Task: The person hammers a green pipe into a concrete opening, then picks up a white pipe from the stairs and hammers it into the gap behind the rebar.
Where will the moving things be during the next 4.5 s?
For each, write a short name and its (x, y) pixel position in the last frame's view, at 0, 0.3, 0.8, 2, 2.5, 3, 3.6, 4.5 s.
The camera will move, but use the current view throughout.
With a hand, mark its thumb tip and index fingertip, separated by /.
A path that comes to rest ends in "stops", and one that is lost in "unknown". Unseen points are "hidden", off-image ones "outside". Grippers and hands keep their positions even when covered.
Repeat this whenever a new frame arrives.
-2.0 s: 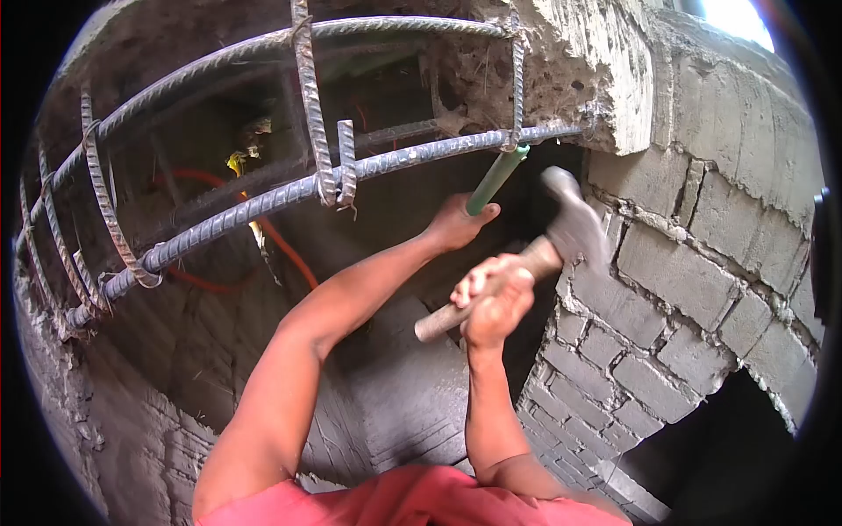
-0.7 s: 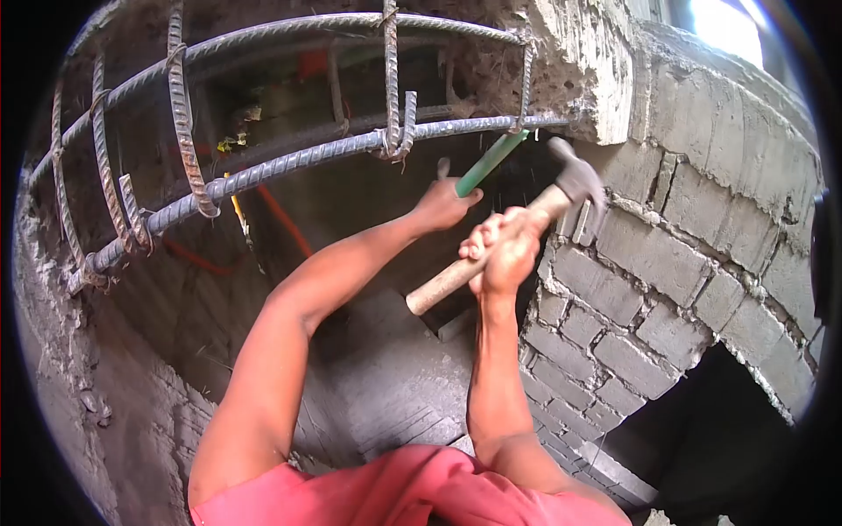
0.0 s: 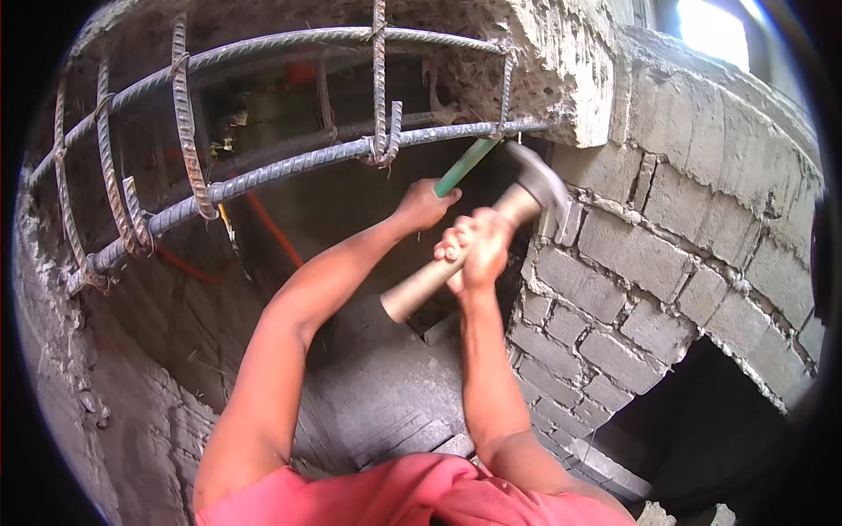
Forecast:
claw hammer with wooden handle: (493, 227) (514, 298) (545, 346) outside outside (623, 352) (546, 345) (562, 313)
green pipe: (464, 166) (451, 175) (477, 217) outside outside outside hidden hidden
white pipe with a nail through its tip: hidden hidden hidden outside outside (615, 341) (451, 196) (415, 120)
left hand: (460, 189)/(445, 194) (450, 198)/(428, 199) (473, 246)/(458, 253) outside/(640, 518) (558, 461)/(552, 460) (590, 384)/(589, 366) (439, 246)/(439, 254) (378, 166)/(381, 182)
right hand: (511, 212)/(483, 219) (526, 287)/(499, 297) (539, 358)/(544, 354) outside outside (603, 341)/(606, 345) (546, 342)/(531, 338) (555, 326)/(544, 311)

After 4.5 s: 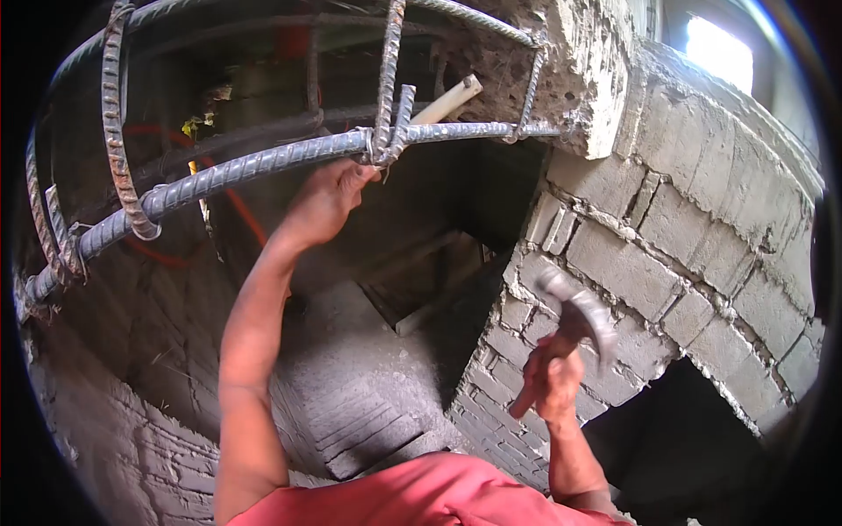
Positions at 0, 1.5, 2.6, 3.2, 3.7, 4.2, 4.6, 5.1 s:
claw hammer with wooden handle: (563, 345) (564, 212) (693, 374) (662, 338) (574, 241) (525, 200) (677, 346) (561, 393)
white pipe with a nail through its tip: (432, 113) (392, 130) (411, 119) (408, 123) (414, 123) (416, 121) (426, 114) (430, 151)
left hand: (370, 162)/(371, 179) (377, 154)/(372, 169) (381, 158)/(378, 151) (384, 152)/(380, 147) (386, 154)/(378, 148) (379, 159)/(376, 153) (382, 162)/(378, 169) (386, 186)/(378, 203)
right hand: (557, 361)/(541, 338) (558, 224)/(532, 233) (688, 429)/(683, 324) (611, 322)/(606, 259) (580, 267)/(564, 245) (537, 223)/(540, 227) (652, 352)/(604, 302) (537, 412)/(519, 376)

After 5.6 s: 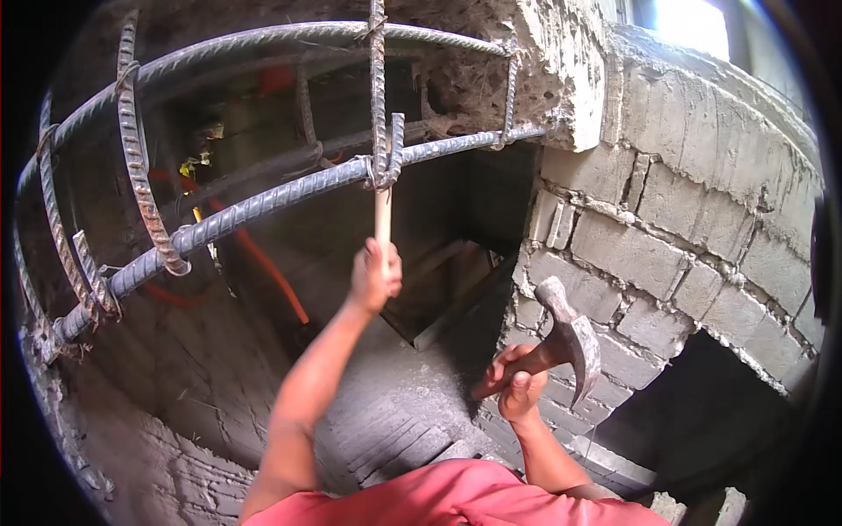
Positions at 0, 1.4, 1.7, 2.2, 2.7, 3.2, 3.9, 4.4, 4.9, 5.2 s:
claw hammer with wooden handle: (542, 358) (507, 274) (512, 265) (492, 242) (518, 279) (476, 242) (492, 289) (584, 324) (586, 320) (619, 285)
white pipe with a nail through its tip: (383, 221) (436, 196) (445, 195) (447, 192) (447, 189) (442, 187) (438, 219) (485, 255) (499, 161) (506, 144)
left hand: (372, 239)/(391, 263) (412, 216)/(399, 203) (423, 223)/(406, 221) (424, 220)/(408, 218) (423, 215)/(407, 214) (419, 213)/(402, 213) (417, 237)/(400, 236) (459, 282)/(449, 279) (487, 214)/(474, 217) (500, 197)/(486, 208)
right hand: (523, 376)/(505, 353) (522, 283)/(493, 265) (518, 278)/(484, 249) (517, 250)/(478, 244) (535, 290)/(497, 262) (498, 242)/(462, 241) (509, 284)/(480, 284) (575, 339)/(567, 306) (574, 349)/(550, 329) (620, 318)/(576, 286)

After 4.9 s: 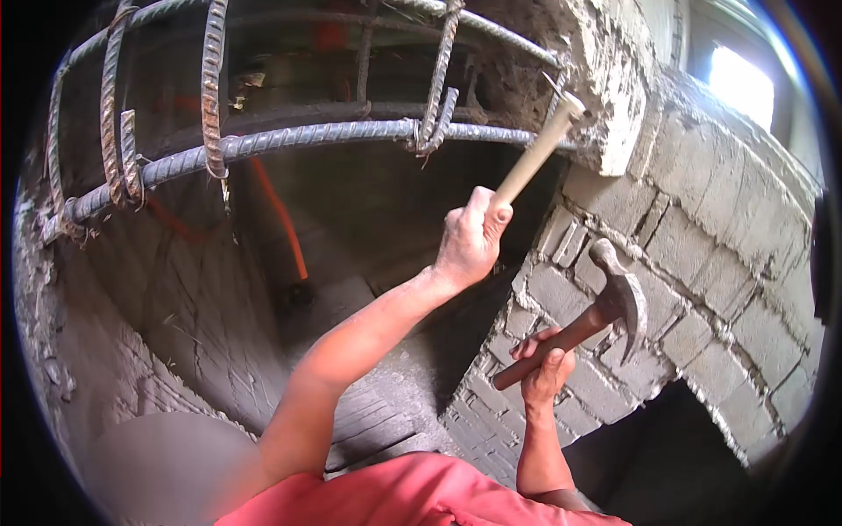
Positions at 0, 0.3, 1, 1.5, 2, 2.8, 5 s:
claw hammer with wooden handle: (579, 329) (617, 300) (668, 271) (702, 329) (710, 379) (628, 231) (572, 196)
white pipe with a nail through its tip: (531, 159) (541, 146) (530, 137) (532, 139) (537, 139) (534, 137) (513, 154)
left hand: (510, 203)/(496, 206) (525, 191)/(509, 200) (511, 178)/(495, 197) (518, 179)/(498, 197) (524, 178)/(505, 199) (520, 170)/(502, 191) (512, 171)/(489, 194)
right hand: (562, 352)/(542, 331) (612, 330)/(576, 294) (647, 301)/(613, 250) (692, 379)/(662, 282) (712, 424)/(696, 311) (619, 252)/(587, 246) (555, 214)/(551, 216)

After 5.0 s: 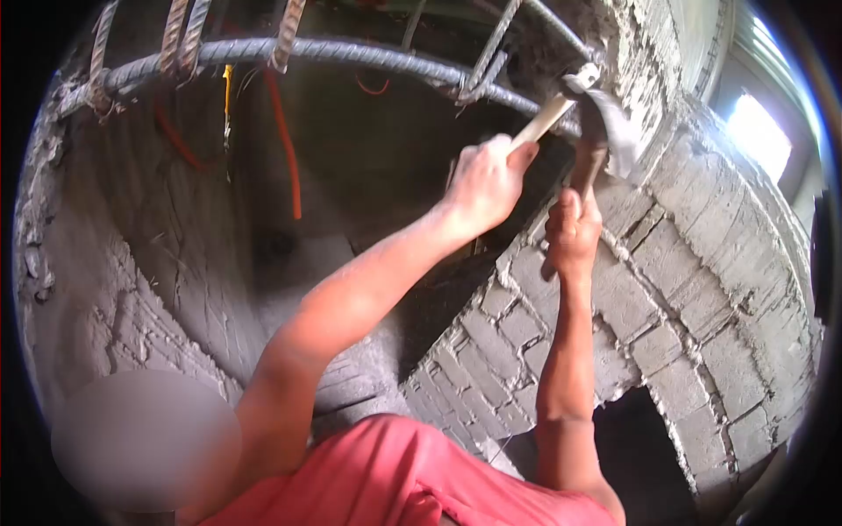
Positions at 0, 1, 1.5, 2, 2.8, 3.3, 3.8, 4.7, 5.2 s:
claw hammer with wooden handle: (583, 178) (644, 228) (644, 222) (664, 253) (671, 275) (601, 187) (585, 174) (696, 361) (555, 373)
white pipe with a nail through its tip: (539, 126) (549, 109) (550, 110) (554, 111) (550, 101) (547, 108) (544, 114) (566, 149) (446, 157)
left hand: (537, 139)/(508, 158) (520, 136)/(513, 171) (526, 130)/(515, 170) (532, 130)/(516, 171) (519, 120)/(504, 165) (518, 133)/(500, 156) (529, 143)/(511, 168) (535, 192)/(510, 200) (432, 186)/(425, 197)
right hand: (565, 189)/(560, 192) (638, 221)/(630, 197) (643, 237)/(620, 212) (690, 242)/(649, 235) (668, 259)/(641, 250) (569, 184)/(570, 200) (558, 175)/(559, 184) (701, 324)/(703, 328) (527, 384)/(528, 370)

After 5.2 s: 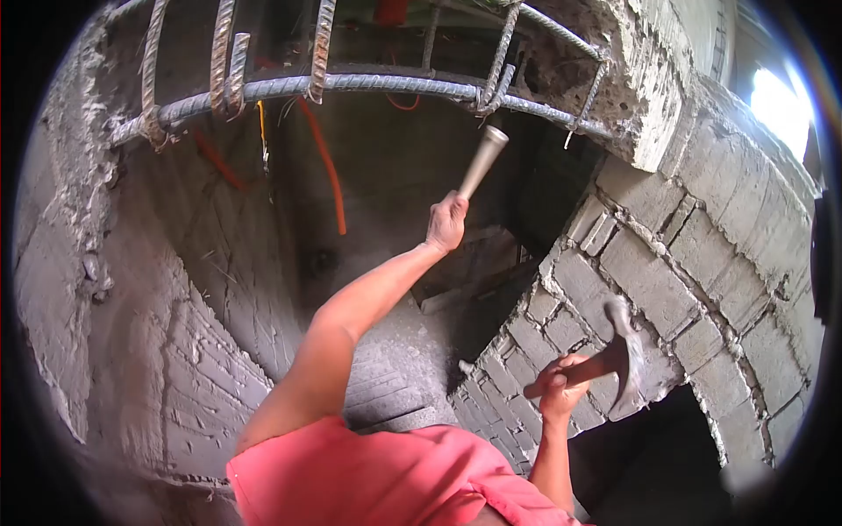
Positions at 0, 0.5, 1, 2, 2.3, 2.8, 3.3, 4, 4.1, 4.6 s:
claw hammer with wooden handle: (592, 368) (559, 345) (669, 272) (641, 264) (657, 210) (668, 233) (671, 251) (576, 152) (595, 157) (587, 158)
white pipe with a nail through its tip: (478, 167) (515, 110) (536, 100) (535, 94) (533, 97) (536, 93) (540, 90) (536, 97) (538, 93) (537, 89)
left hand: (466, 195)/(461, 206) (501, 147)/(502, 166) (515, 131)/(499, 147) (508, 122)/(495, 143) (508, 120)/(495, 144) (504, 121)/(500, 131) (504, 122)/(501, 125) (501, 119)/(493, 135) (501, 119)/(494, 139) (499, 115)/(496, 118)
right hand: (564, 380)/(566, 367) (548, 361)/(538, 356) (638, 277)/(618, 230) (620, 255)/(608, 211) (623, 210)/(597, 207) (650, 222)/(617, 198) (677, 294)/(646, 204) (569, 170)/(560, 184) (589, 176)/(567, 185) (575, 179)/(568, 191)

